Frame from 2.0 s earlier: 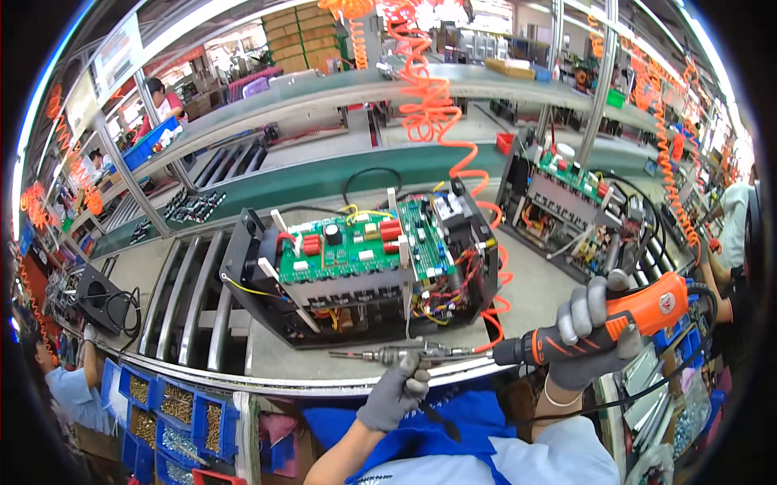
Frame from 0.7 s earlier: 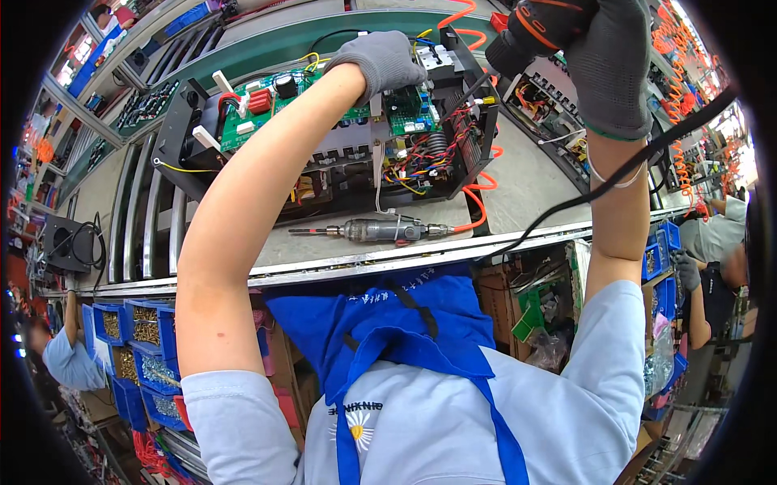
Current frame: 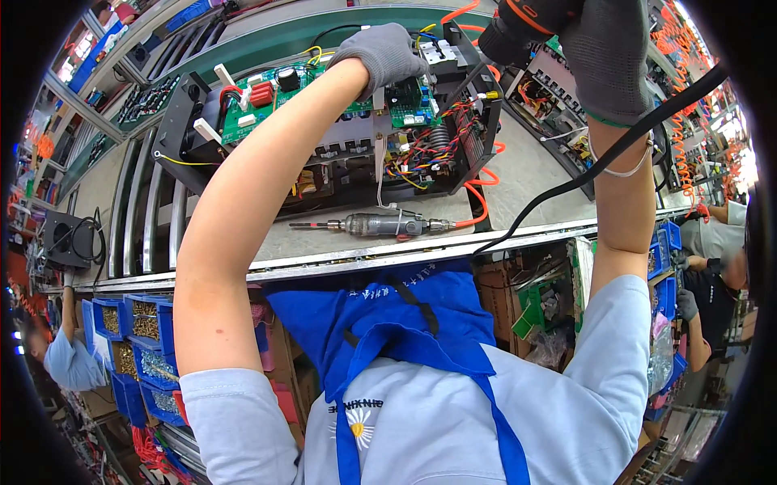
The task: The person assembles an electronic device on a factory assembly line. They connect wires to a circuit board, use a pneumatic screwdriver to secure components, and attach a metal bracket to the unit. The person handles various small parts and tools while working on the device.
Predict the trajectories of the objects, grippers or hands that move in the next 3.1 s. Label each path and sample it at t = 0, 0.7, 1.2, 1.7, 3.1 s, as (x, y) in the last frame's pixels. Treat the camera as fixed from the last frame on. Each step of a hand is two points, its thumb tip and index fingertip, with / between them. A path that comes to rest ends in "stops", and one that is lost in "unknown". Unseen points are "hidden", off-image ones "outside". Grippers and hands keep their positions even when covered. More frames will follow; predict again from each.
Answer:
orange electric drill: (549, 10) (537, 15) (529, 19) (488, 19) (559, 252)
left hand: (426, 68)/(395, 64) (426, 65)/(387, 66) (425, 65)/(386, 65) (425, 67)/(395, 62) (347, 227)/(370, 228)

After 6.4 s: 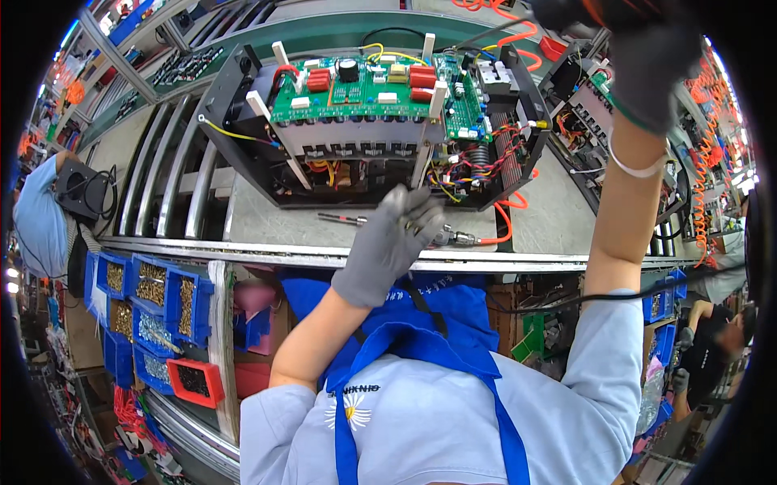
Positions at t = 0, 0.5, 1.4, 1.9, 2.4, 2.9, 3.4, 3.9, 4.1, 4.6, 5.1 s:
orange electric drill: (613, 10) outside outside hidden hidden (729, 209) outside outside outside outside outside
left hand: (396, 190)/(427, 193) (357, 258)/(372, 247) (369, 256)/(380, 247) (364, 230)/(381, 229) (360, 203)/(389, 205) (362, 183)/(421, 198) (349, 245)/(378, 249) (355, 248)/(374, 248) (355, 244)/(375, 246) (358, 237)/(376, 239) (355, 243)/(371, 243)

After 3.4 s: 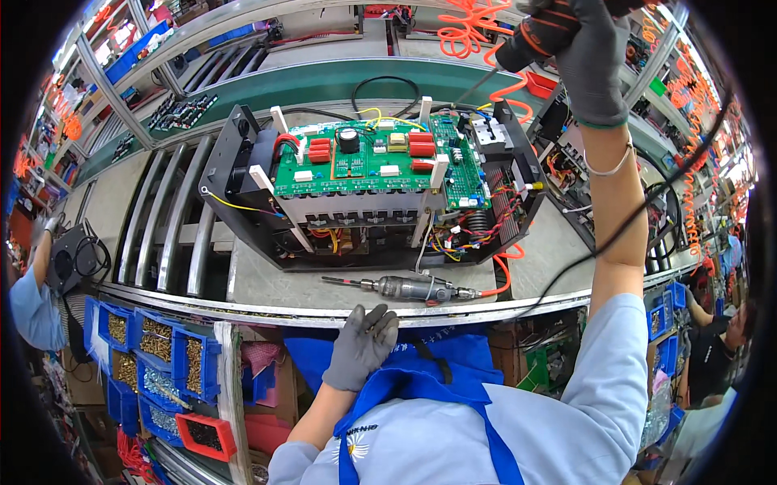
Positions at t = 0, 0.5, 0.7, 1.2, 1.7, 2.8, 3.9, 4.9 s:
orange electric drill: (571, 18) outside outside outside (486, 12) (593, 316) hidden (608, 340)
left hand: (355, 309)/(382, 310) (360, 309)/(378, 308) (359, 304)/(379, 305) (361, 298)/(379, 298) (359, 304)/(374, 303) (394, 326)/(411, 330) (134, 326)/(127, 328) (276, 249)/(273, 231)
right hand: outside outside outside outside outside (597, 318)/(597, 303) (518, 194)/(542, 155) (530, 157)/(528, 150)

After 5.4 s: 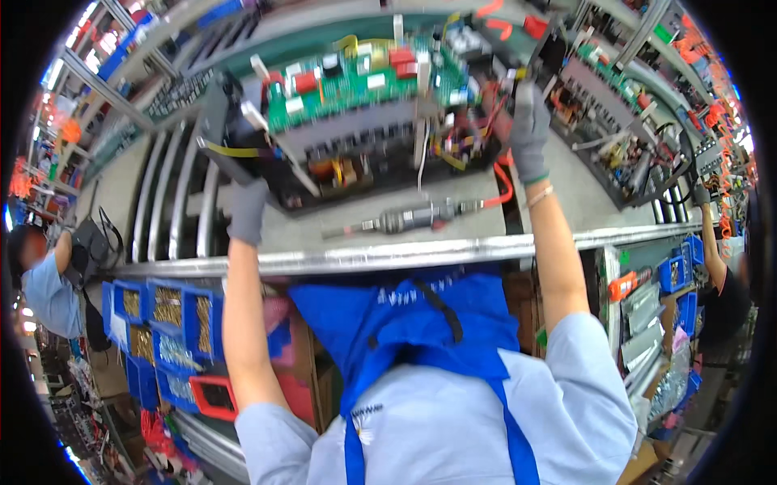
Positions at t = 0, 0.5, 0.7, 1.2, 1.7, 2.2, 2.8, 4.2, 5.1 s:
left hand: (261, 178)/(256, 173) (263, 187)/(258, 188) (274, 182)/(269, 179) (265, 183)/(261, 179) (130, 258)/(121, 220) (261, 158)/(232, 143) (402, 236)/(398, 202) (254, 453)/(244, 457) (263, 427)/(272, 436)
right hand: (523, 93)/(519, 81) (514, 94)/(511, 85) (523, 91)/(520, 83) (519, 91)/(522, 79) (522, 95)/(520, 83) (523, 194)/(535, 175) (568, 248)/(586, 231) (426, 219)/(418, 196) (428, 229)/(420, 210)

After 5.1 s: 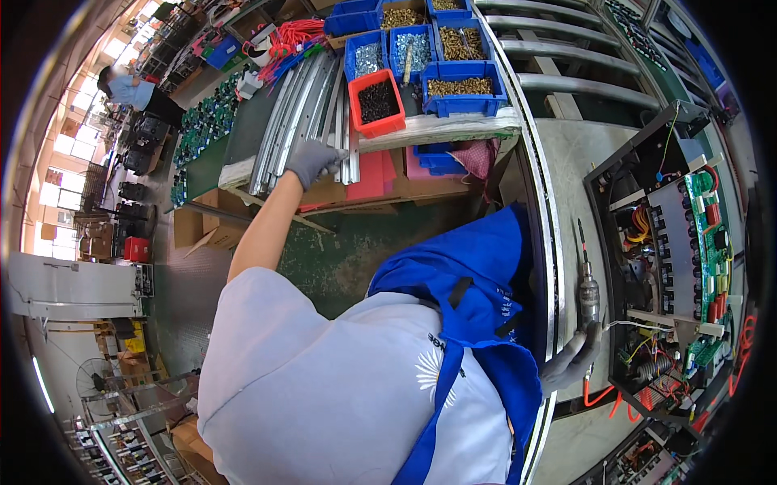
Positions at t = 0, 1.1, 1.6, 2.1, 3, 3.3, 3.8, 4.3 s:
long metal bracket bar: (340, 136) (577, 297) (584, 289) stops
long metal bracket bar: (330, 136) (573, 293) (588, 288) stops
flat metal plate: outside outside outside outside outside outside (688, 410) (492, 69)
flat metal plate: hidden hidden hidden hidden hidden hidden (665, 447) (591, 95)
left hand: (345, 154)/(336, 164) (553, 347)/(576, 335) (586, 287)/(607, 272) (586, 269)/(599, 260) (538, 320)/(554, 316) (529, 325)/(539, 322) (635, 305)/(637, 329) (464, 86)/(485, 102)
right hand: (586, 337)/(599, 326) (595, 334)/(617, 312) (571, 420)/(584, 424) outside outside (484, 455)/(483, 467) outside/(626, 484) (618, 102)/(609, 57)

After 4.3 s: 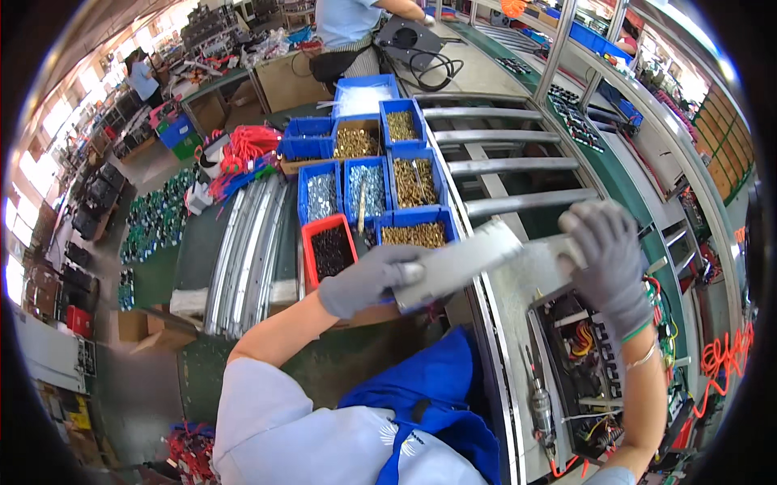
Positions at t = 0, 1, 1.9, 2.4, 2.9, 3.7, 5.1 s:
black device chassis with green circuit board: (601, 364) (601, 364) (601, 364) (601, 364) (601, 364) (612, 340) (638, 358)
long metal bracket bar: (534, 383) (534, 383) (534, 383) (534, 383) (534, 383) (534, 383) (563, 363)
flat metal plate: (459, 263) (357, 87) (355, 118) hidden hidden hidden hidden
flat metal plate: (546, 258) (608, 212) (608, 211) (596, 203) hidden hidden hidden
left hand: (427, 270)/(441, 268) (356, 86)/(363, 92) (352, 110)/(356, 111) (347, 107)/(345, 108) (495, 173)/(492, 156) (535, 287)/(531, 275) (585, 349)/(621, 352)
right hand: (571, 257)/(570, 219) (605, 206)/(600, 203) (604, 202)/(599, 203) (595, 194)/(592, 193) (611, 220)/(622, 214) (546, 410)/(560, 401) (586, 414)/(612, 392)

